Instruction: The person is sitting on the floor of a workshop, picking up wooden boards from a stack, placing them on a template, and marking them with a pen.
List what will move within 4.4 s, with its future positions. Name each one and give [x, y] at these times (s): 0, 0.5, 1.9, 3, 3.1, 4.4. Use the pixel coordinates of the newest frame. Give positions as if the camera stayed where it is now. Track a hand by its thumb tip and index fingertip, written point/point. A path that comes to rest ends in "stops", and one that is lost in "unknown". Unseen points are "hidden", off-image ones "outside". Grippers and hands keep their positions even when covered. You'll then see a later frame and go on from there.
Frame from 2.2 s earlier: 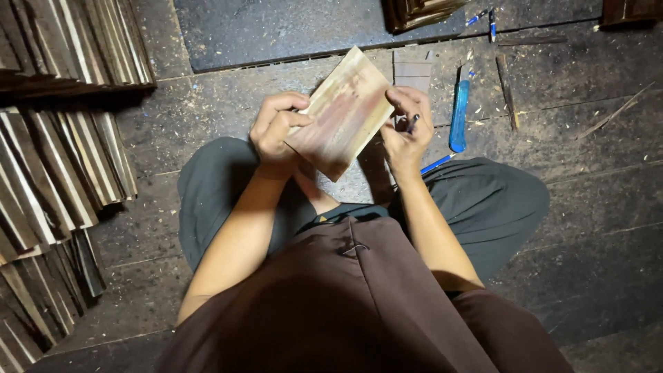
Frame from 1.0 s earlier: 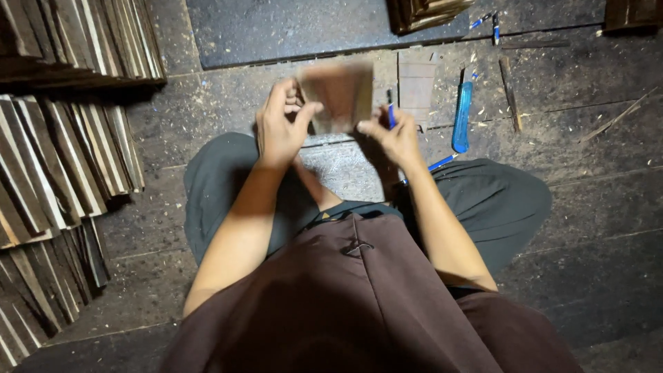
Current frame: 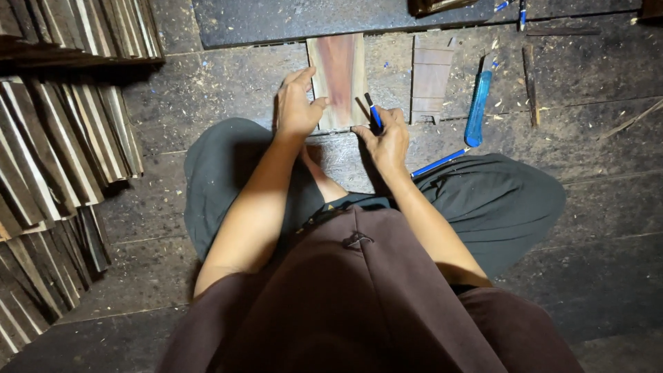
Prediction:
pale wooden board with red center streak: [338, 83] [336, 84] [336, 84] [360, 83] stops
flat gray-brown notched template: [431, 80] [425, 71] [339, 86] [366, 80] [367, 78] [357, 85]
blue pencil with black end: [375, 116] [427, 94] [374, 122] [391, 119] stops
left hand: [321, 104]/[311, 70] [314, 130]/[323, 59] [322, 137]/[320, 70] [357, 142]/[352, 76] [370, 140]/[353, 74] [343, 133]/[346, 79]
right hand: [353, 130]/[372, 109] [393, 107]/[434, 83] [352, 132]/[365, 110] [370, 126]/[383, 111] stops

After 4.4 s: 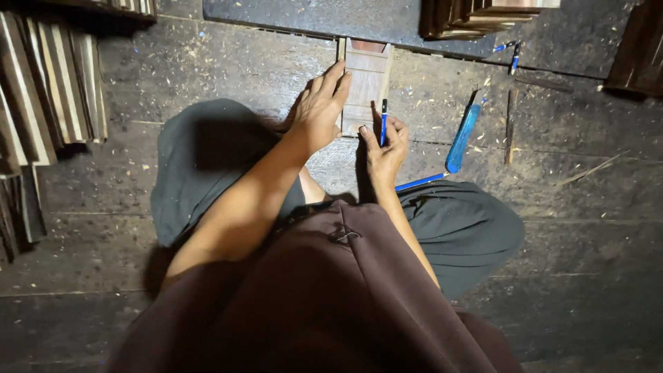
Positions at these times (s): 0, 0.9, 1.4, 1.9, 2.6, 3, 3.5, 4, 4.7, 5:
blue pencil with black end: [383, 125] [424, 102] [413, 102] [414, 96] [399, 101] [407, 114] [439, 139] [425, 133] [422, 120] [414, 89]
left hand: [334, 130]/[349, 76] [339, 128]/[350, 73] [339, 114]/[349, 64] [339, 111]/[352, 64] [355, 96]/[355, 72] [358, 128]/[353, 80] [355, 117]/[361, 79] [356, 112]/[356, 86] [361, 128]/[367, 88] [361, 124]/[365, 84]
right hand: [362, 130]/[376, 115] [427, 91]/[425, 87] [405, 94]/[404, 89] [398, 87]/[400, 78] [368, 99]/[382, 84] [409, 100]/[407, 91] [431, 135]/[433, 127] [415, 128]/[419, 121] [413, 108]/[418, 106] [405, 78]/[407, 76]

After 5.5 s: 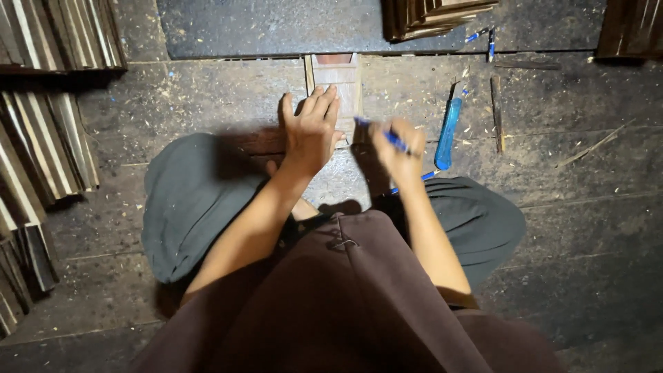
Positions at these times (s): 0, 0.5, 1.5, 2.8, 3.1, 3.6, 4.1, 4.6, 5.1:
blue pencil with black end: [386, 136] [389, 87] [398, 150] [389, 170] [357, 181] [320, 127] [328, 158] [324, 152] [328, 164]
left hand: [341, 136]/[338, 98] [343, 132]/[338, 94] [343, 132]/[340, 95] [346, 133]/[341, 96] [336, 95]/[333, 100] [333, 86]/outside [342, 93]/outside [340, 89]/outside [334, 75]/outside
right hand: [375, 122]/[377, 130] [375, 85]/[378, 90] [388, 143]/[393, 147] [379, 163]/[380, 169] [347, 174]/[348, 168] [315, 124]/[316, 114] [323, 153]/[323, 142] [320, 150]/[320, 133] [317, 109]/[314, 88]

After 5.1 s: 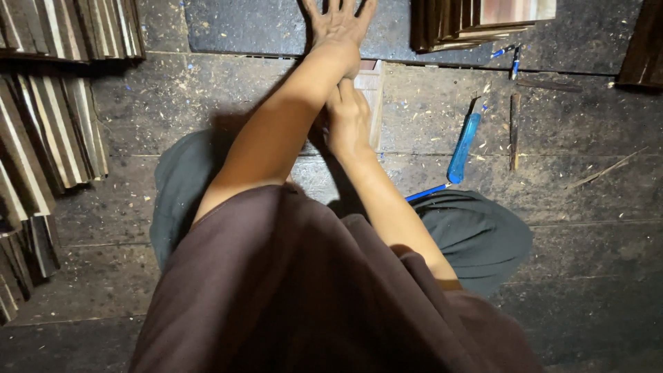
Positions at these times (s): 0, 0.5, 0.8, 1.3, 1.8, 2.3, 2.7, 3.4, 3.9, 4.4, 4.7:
blue pencil with black end: [336, 170] [340, 183] [330, 133] [354, 193] [404, 98] [382, 75] [386, 39] [406, 56] [386, 33] [404, 129] [371, 177]
left hand: [345, 76]/outside [355, 86]/outside [349, 83]/outside [343, 83]/outside [349, 120]/[357, 91] [348, 123]/[352, 93] [345, 107]/[350, 92] [347, 113]/[349, 83] [350, 104]/[351, 76] [345, 108]/[351, 82] [342, 112]/[351, 86]
right hand: [328, 112]/[326, 90] [336, 178]/[337, 170] [325, 137]/[326, 111] [348, 184]/[347, 179] [385, 84]/[392, 87] [362, 67]/[367, 71] [367, 46]/[374, 52] [382, 57]/[386, 61] [368, 45]/[375, 47] [385, 115]/[394, 128] [360, 164]/[364, 165]

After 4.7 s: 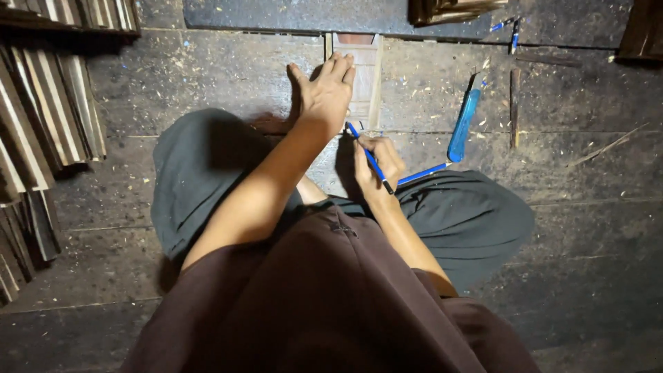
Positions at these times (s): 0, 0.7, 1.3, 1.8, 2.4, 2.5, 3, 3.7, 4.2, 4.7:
flat gray-brown notched template: [354, 83] [354, 83] [354, 83] [354, 83] [354, 83] [354, 83] [354, 83] [354, 83] [359, 91] [399, 94]
blue pencil with black end: [370, 159] [365, 165] [368, 165] [364, 165] [353, 171] [356, 171] [336, 144] [328, 123] [369, 131] [400, 127]
left hand: [341, 94]/[350, 67] [347, 82]/[352, 61] [336, 99]/[352, 61] [342, 98]/[352, 66] [346, 87]/[352, 61] [343, 91]/[353, 60] [357, 56]/[352, 59] [349, 38]/outside [336, 65]/[337, 30] [370, 102]/[332, 57]
right hand: [359, 145]/[362, 145] [356, 155]/[357, 150] [364, 154]/[366, 150] [356, 153]/[356, 151] [346, 159]/[346, 159] [345, 161]/[345, 160] [328, 143]/[331, 131] [328, 111]/[324, 115] [342, 119]/[371, 91] [376, 117]/[408, 104]

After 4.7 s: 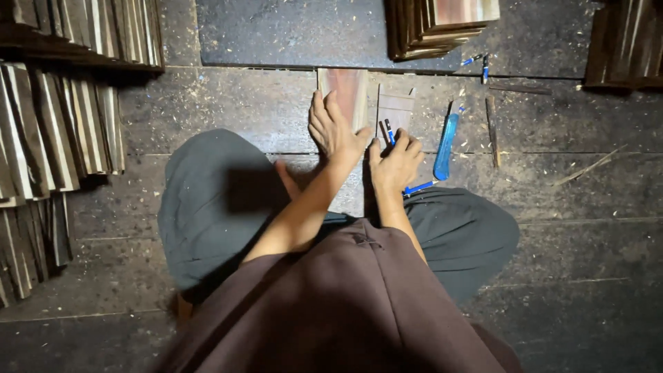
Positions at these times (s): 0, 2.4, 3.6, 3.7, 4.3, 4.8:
pale wooden board with red center streak: [344, 108] [483, 29] [483, 29] [483, 29] hidden hidden
flat gray-brown notched template: [394, 124] hidden [409, 127] stops
blue pencil with black end: [395, 151] [497, 31] [390, 174] [389, 174] [409, 167] [364, 178]
reddish wooden board with dark streak: hidden hidden [348, 119] [350, 120] [362, 119] [345, 129]
left hand: [368, 130]/[334, 92] [69, 269]/[23, 259] [341, 124]/[333, 96] [342, 124]/[334, 95] [343, 123]/[333, 94] [336, 131]/[332, 119]
right hand: [374, 143]/[400, 130] [441, 0]/outside [392, 149]/[378, 158] [389, 149]/[380, 158] [381, 154]/[387, 146] [342, 168]/[353, 155]

